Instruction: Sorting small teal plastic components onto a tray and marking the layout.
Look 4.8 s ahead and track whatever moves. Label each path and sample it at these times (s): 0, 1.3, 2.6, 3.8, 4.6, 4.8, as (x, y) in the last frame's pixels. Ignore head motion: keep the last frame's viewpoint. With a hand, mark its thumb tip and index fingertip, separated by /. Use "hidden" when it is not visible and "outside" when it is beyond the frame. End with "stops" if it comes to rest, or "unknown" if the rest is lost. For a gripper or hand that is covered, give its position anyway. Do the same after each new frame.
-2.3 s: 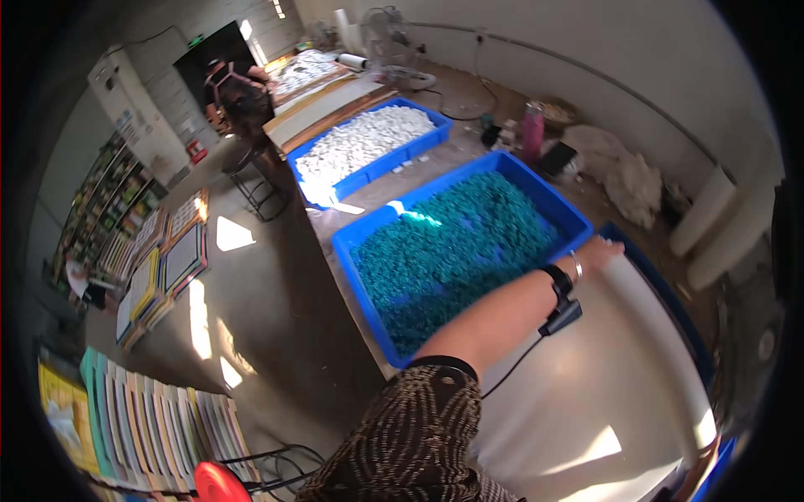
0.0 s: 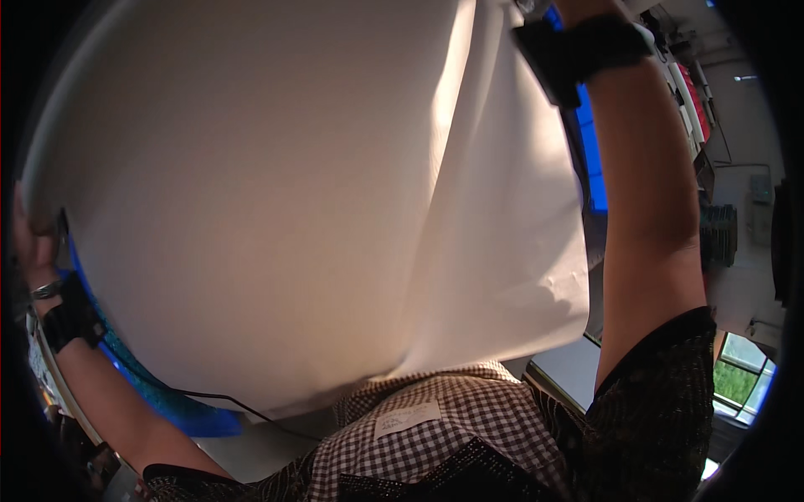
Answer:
white paper roll with unrolled sheet: (301, 176) (303, 166) (301, 270) (342, 261) (335, 246) (329, 259)
right hand: outside (523, 313)/(523, 307) (529, 312)/(531, 311) (519, 329)/(510, 328) (570, 245)/(571, 220) (561, 253)/(552, 224)

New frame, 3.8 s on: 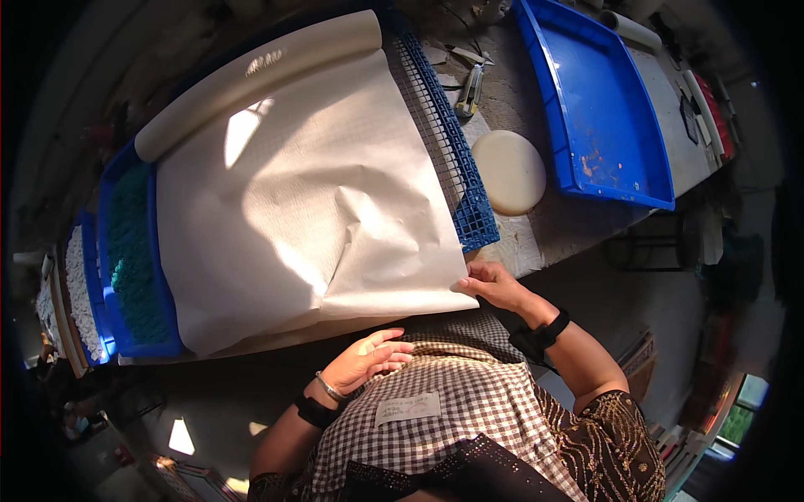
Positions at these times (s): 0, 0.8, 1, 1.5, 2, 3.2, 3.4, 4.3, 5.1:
white paper roll with unrolled sheet: (301, 182) (299, 172) (295, 182) (294, 185) (280, 200) (267, 216) (265, 217) (283, 212) (286, 214)
round beige disc: (507, 172) (509, 171) (511, 171) (520, 135) (344, 192) stops
left hand: (389, 347)/(400, 332) (410, 316)/(417, 314) (412, 317)/(419, 316) (416, 316)/(423, 313) (424, 314)/(428, 304) unknown
right hand: (461, 281)/(455, 284) (526, 207)/(520, 178) (520, 219)/(503, 183) (552, 145)/(538, 127) (431, 169)/(426, 138) (473, 305)/(465, 306) (475, 307)/(470, 314) (477, 312)/(467, 317) (462, 343)/(446, 312)

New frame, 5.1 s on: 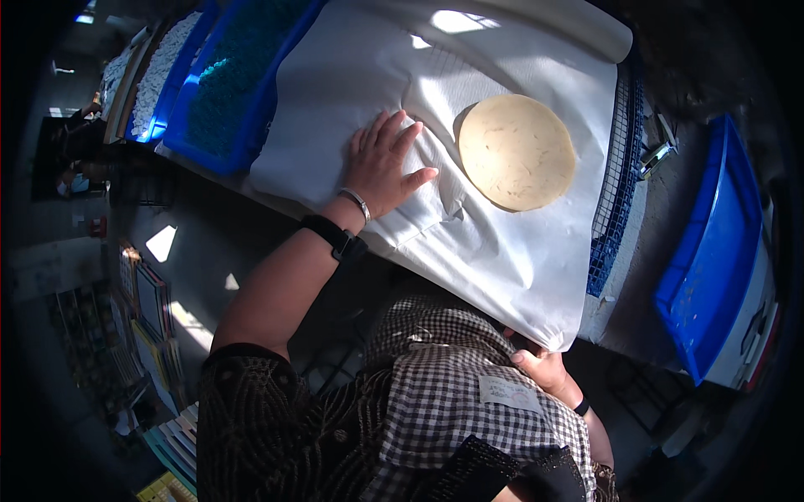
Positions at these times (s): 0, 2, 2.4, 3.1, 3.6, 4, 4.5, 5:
white paper roll with unrolled sheet: (446, 125) (429, 104) (405, 93) (395, 81) (400, 84) (420, 74) (436, 62) (439, 40)
left hand: (431, 172)/(415, 124) (421, 177)/(403, 126) (443, 176)/(422, 129) (296, 116)/(338, 99) (261, 192)/(278, 176) (250, 184)/(265, 172) (298, 168)/(305, 143) (371, 206)/(386, 171)
right hand: (510, 359)/(512, 321) (555, 342)/(541, 307) (503, 245)/(498, 222) (505, 115)/(495, 116) (633, 225)/(616, 227) (590, 52)/(590, 19) (514, 13)/outside outside

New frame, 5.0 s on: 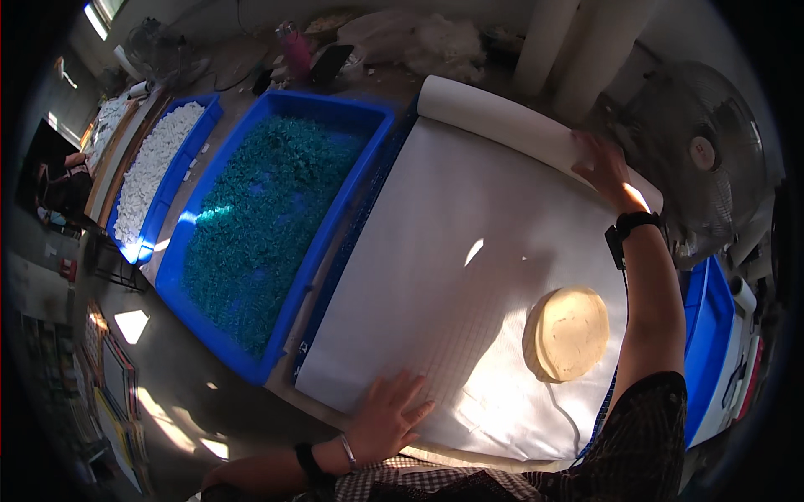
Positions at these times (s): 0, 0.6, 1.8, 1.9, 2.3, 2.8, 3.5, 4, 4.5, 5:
white paper roll with unrolled sheet: (484, 264) (495, 245) (477, 297) (483, 306) (505, 321) (505, 295) (499, 280) (508, 267) stops
round beige disc: (572, 334) (572, 334) (572, 334) (572, 334) (572, 334) (572, 334) (572, 334) (577, 331) (567, 318) (521, 419)
left hand: (418, 434)/(431, 404) (426, 443)/(430, 419) (418, 440)/(424, 417) (420, 436)/(425, 413) (418, 431)/(426, 408) (351, 388)/(374, 363) (257, 364)/(285, 343) (548, 345)/(543, 318) (559, 293)/(550, 280) (507, 400)/(497, 386)
right hand: (577, 171)/(575, 132) (548, 112)/(557, 107) (616, 289)/(623, 274) (619, 370)/(622, 369) (584, 443)/(577, 446) (573, 439)/(578, 443) (573, 442)/(584, 450) (566, 443)/(577, 450) stops

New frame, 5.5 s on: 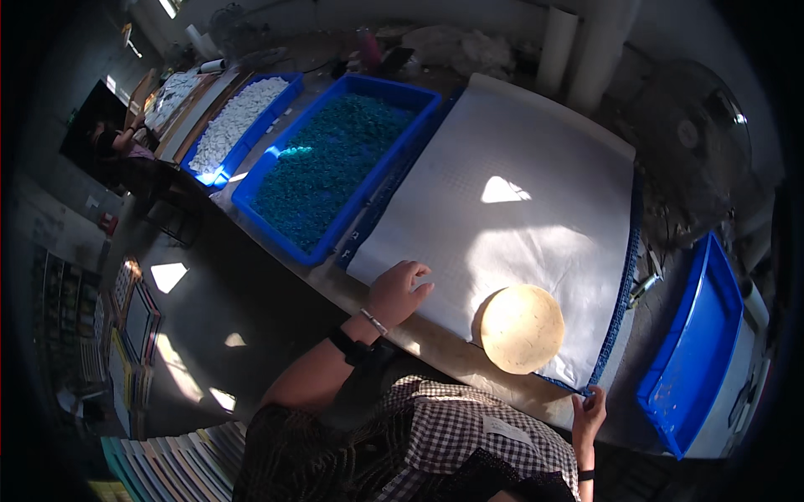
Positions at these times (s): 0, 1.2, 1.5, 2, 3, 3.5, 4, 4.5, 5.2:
handful of teal plastic pieces: hidden hidden hidden (303, 195) (556, 256) (585, 231) (581, 205) stops
left hand: (425, 287)/(421, 273) (273, 210)/(268, 187) (277, 211)/(269, 183) (296, 190)/(300, 189) (564, 236)/(563, 235) (583, 188)/(583, 192) (520, 147)/(517, 152) (295, 223)/(289, 195) (323, 207)/(322, 194)
right hand: (578, 398)/(590, 390) (335, 133)/(346, 123) (337, 118)/(352, 103) (301, 185)/(312, 183) (571, 243)/(570, 242) (610, 193)/(608, 192) (614, 186)/(612, 185) (388, 193)/(386, 175) (311, 190)/(324, 195)

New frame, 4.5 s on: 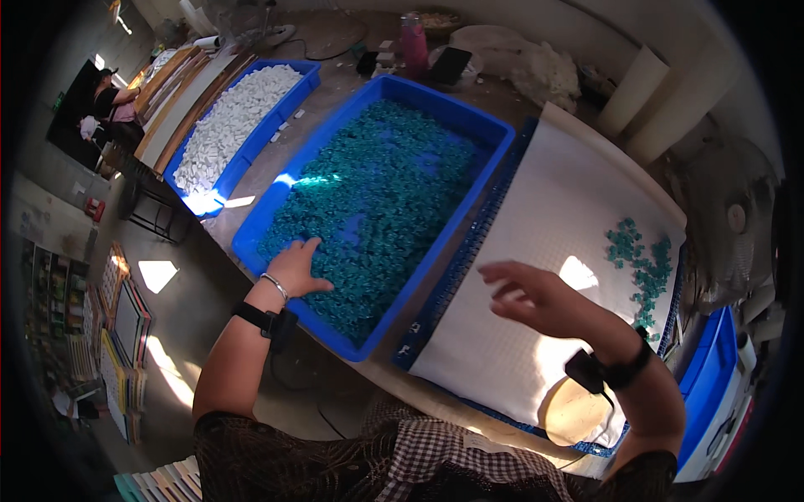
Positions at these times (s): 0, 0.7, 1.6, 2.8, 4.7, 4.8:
handful of teal plastic pieces: hidden (364, 252) (578, 311) (582, 288) stops
left hand: (332, 283)/(319, 238) (367, 261)/(361, 234) (593, 308)/(588, 294) (327, 226)/(312, 183) (468, 304)/(475, 279) (438, 325)/(442, 303)
right hand: (495, 308)/(485, 270) (350, 233)/(363, 234) (612, 302)/(607, 292) (424, 205)/(435, 182) (642, 411)/(634, 415) (630, 433)/(623, 437)

